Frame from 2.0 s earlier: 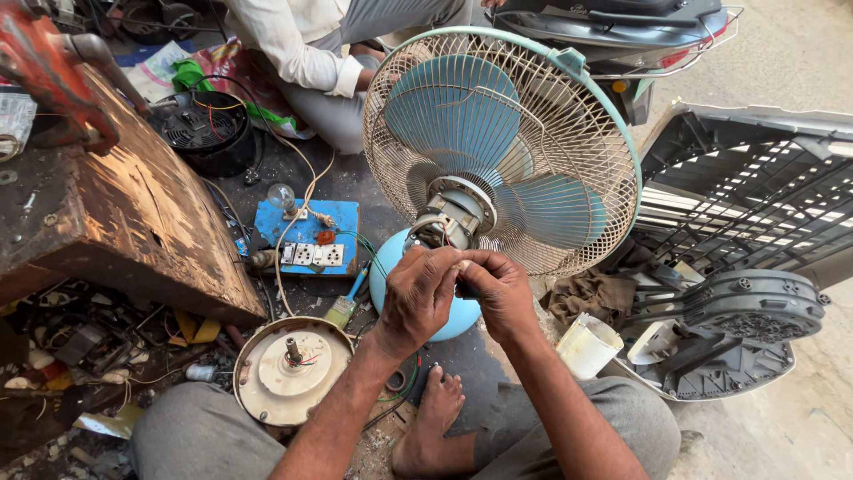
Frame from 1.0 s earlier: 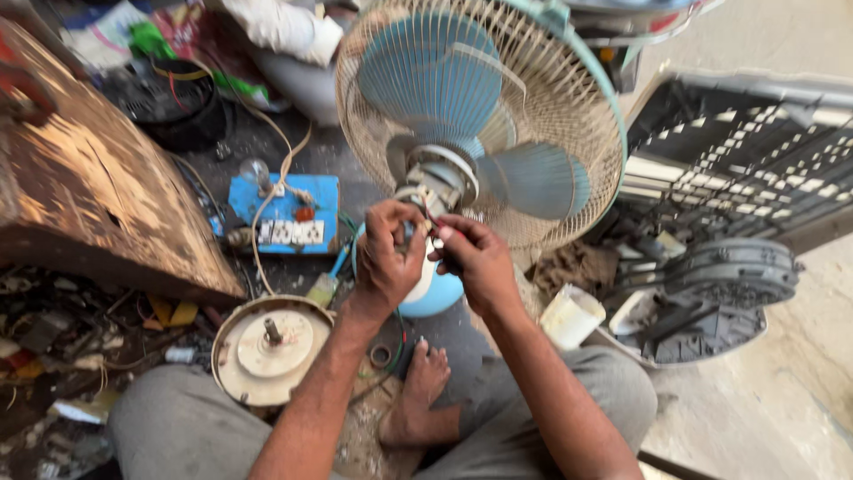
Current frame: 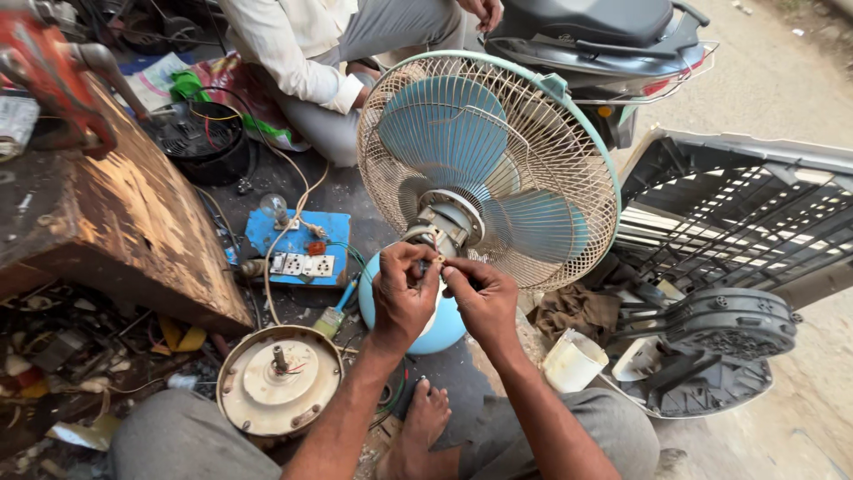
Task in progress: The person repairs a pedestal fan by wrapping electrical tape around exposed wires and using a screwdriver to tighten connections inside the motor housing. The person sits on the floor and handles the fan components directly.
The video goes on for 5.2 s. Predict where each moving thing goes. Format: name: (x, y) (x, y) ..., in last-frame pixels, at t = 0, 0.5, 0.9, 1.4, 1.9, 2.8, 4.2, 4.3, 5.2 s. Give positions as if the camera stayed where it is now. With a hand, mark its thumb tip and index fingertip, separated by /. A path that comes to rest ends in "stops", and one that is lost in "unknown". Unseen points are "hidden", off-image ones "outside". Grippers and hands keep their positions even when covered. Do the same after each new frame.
black capacitor with red wires: (453, 281) (472, 270) (475, 270) (458, 289) (470, 280) (460, 287) (462, 291) (460, 290) (453, 291)
left hand: (439, 263)/(417, 250) (447, 258)/(452, 244) (453, 250)/(454, 238) (441, 260)/(452, 252) (436, 264)/(450, 248) (433, 275)/(455, 247) (444, 371)/(437, 371) (446, 367)/(439, 370) (423, 338)/(435, 331)
right hand: (450, 271)/(448, 263) (456, 263)/(454, 257) (458, 262)/(454, 256) (455, 266)/(448, 267) (455, 270)/(452, 264) (445, 275)/(449, 264) (439, 275)/(443, 268) stops

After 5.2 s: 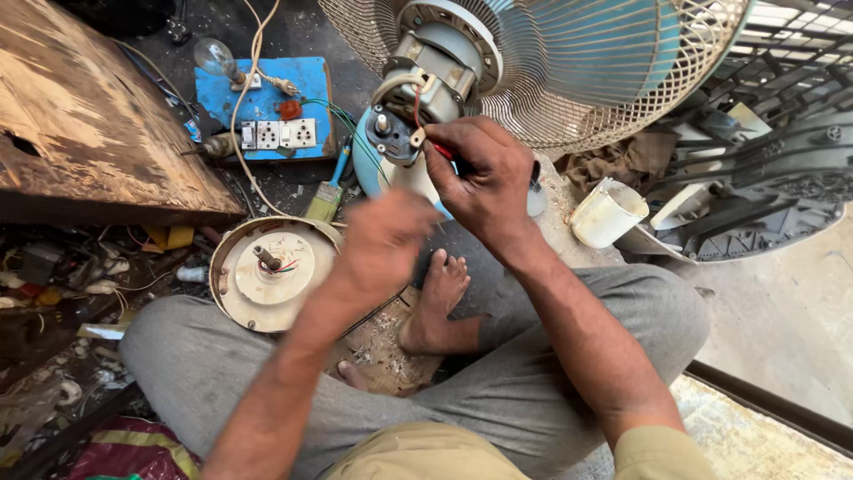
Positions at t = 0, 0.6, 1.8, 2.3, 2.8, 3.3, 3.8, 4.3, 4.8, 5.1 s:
left hand: (423, 224)/(436, 213) (410, 155)/(417, 143) (406, 138)/(417, 119) (412, 143)/(419, 98) (415, 145)/(428, 93) (412, 134)/(429, 117) (417, 137)/(415, 129) (413, 127)/(412, 113) (413, 120)/(416, 107) (411, 124)/(416, 116)
right hand: (430, 145)/(432, 128) (431, 148)/(433, 133) (427, 150)/(429, 131) (426, 146)/(431, 126) (426, 146)/(435, 126) (464, 172)/(448, 121) (460, 173)/(446, 127) (466, 183)/(449, 126) (465, 163)/(466, 128) (435, 161)/(449, 126)

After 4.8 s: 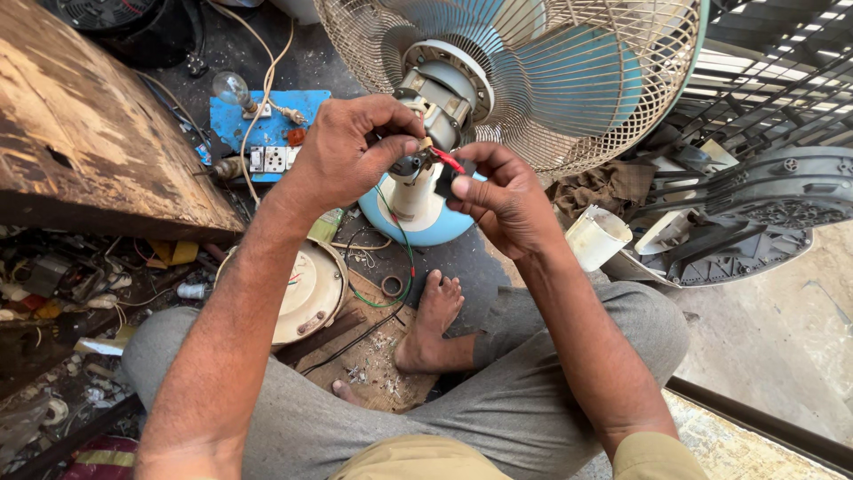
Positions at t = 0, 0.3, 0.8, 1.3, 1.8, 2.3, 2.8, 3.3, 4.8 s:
black capacitor with red wires: (453, 180) (446, 184) (431, 168) (426, 167) stops
left hand: (415, 145)/(418, 134) (414, 148)/(418, 141) (416, 148)/(416, 141) (412, 146)/(412, 142) (413, 159)/(416, 152) (413, 159)/(416, 155) (412, 155)/(425, 142) (409, 156)/(422, 103) (416, 155)/(430, 126)
right hand: (461, 183)/(462, 154) (434, 182)/(446, 152) (424, 191)/(449, 149) (424, 188)/(438, 143) (415, 187)/(437, 145) (409, 191)/(432, 150) (412, 188)/(445, 144) (414, 189)/(452, 139) (416, 192)/(448, 151)

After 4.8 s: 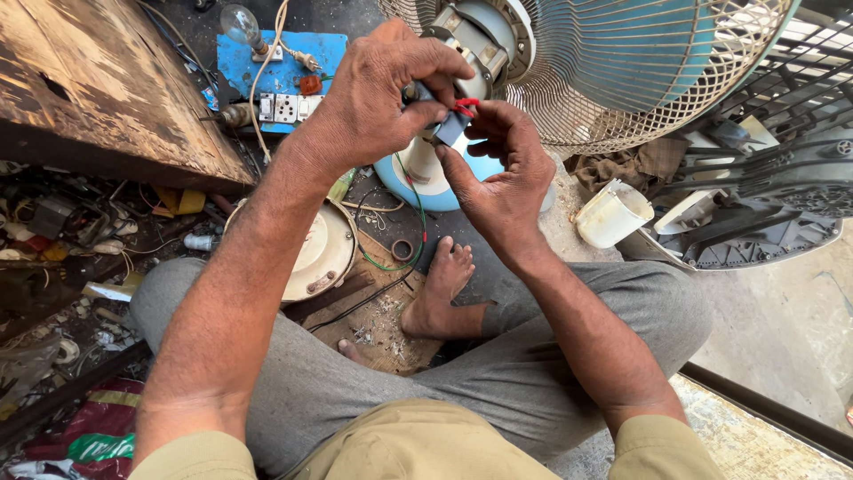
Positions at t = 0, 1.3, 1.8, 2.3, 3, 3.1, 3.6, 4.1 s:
black capacitor with red wires: (452, 127) (457, 116) (448, 115) (452, 114) (449, 115) (448, 116) (451, 124) (441, 107)
left hand: (444, 109)/(465, 75) (474, 68)/(496, 42) (461, 93)/(484, 46) (450, 98)/(470, 49) (444, 105)/(463, 63) (449, 101)/(467, 64) (402, 220)/(397, 197) (304, 252)/(290, 230)
right hand: (442, 150)/(480, 106) (463, 132)/(501, 96) (458, 136)/(493, 97) (454, 139)/(491, 98) (444, 138)/(477, 97) (443, 137)/(478, 96) (450, 146)/(493, 109) (480, 113)/(525, 73)

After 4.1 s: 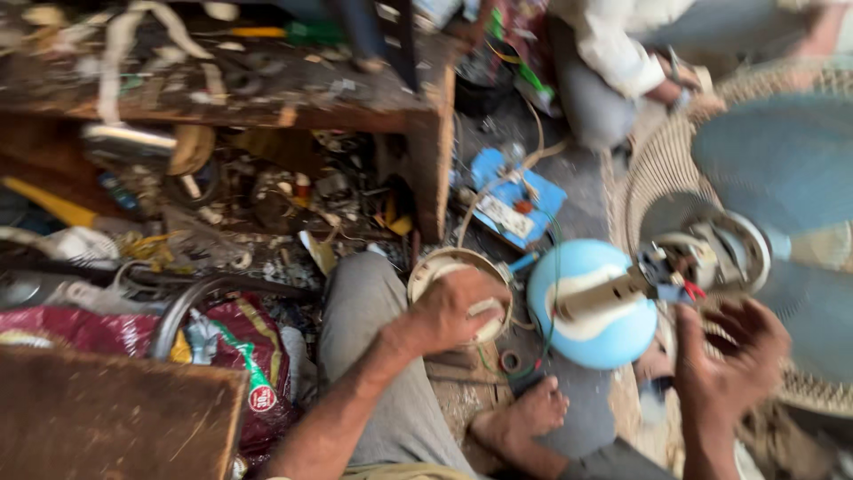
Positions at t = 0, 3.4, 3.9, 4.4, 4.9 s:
left hand: (497, 319)/(500, 299) (265, 303)/(266, 285) unknown
right hand: (684, 313)/(740, 308) (511, 382)/(510, 353) (500, 458)/(488, 401) (501, 420)/(496, 384) (494, 424)/(490, 386)

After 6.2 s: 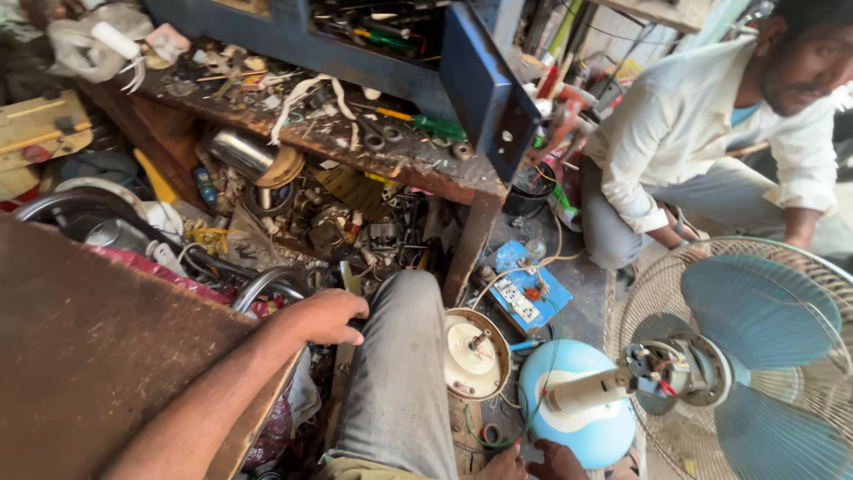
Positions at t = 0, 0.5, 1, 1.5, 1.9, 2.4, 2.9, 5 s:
blue cabinet door: (489, 91) (489, 91) (489, 91) (489, 91) (489, 91) (366, 66) (401, 86) hidden
left hand: (360, 343)/(366, 314) (359, 340)/(364, 311) (356, 339)/(360, 312) (360, 337)/(367, 304) (498, 225)/(537, 183) (348, 116)/(322, 82) (355, 75)/(336, 48) (370, 82)/(366, 73)

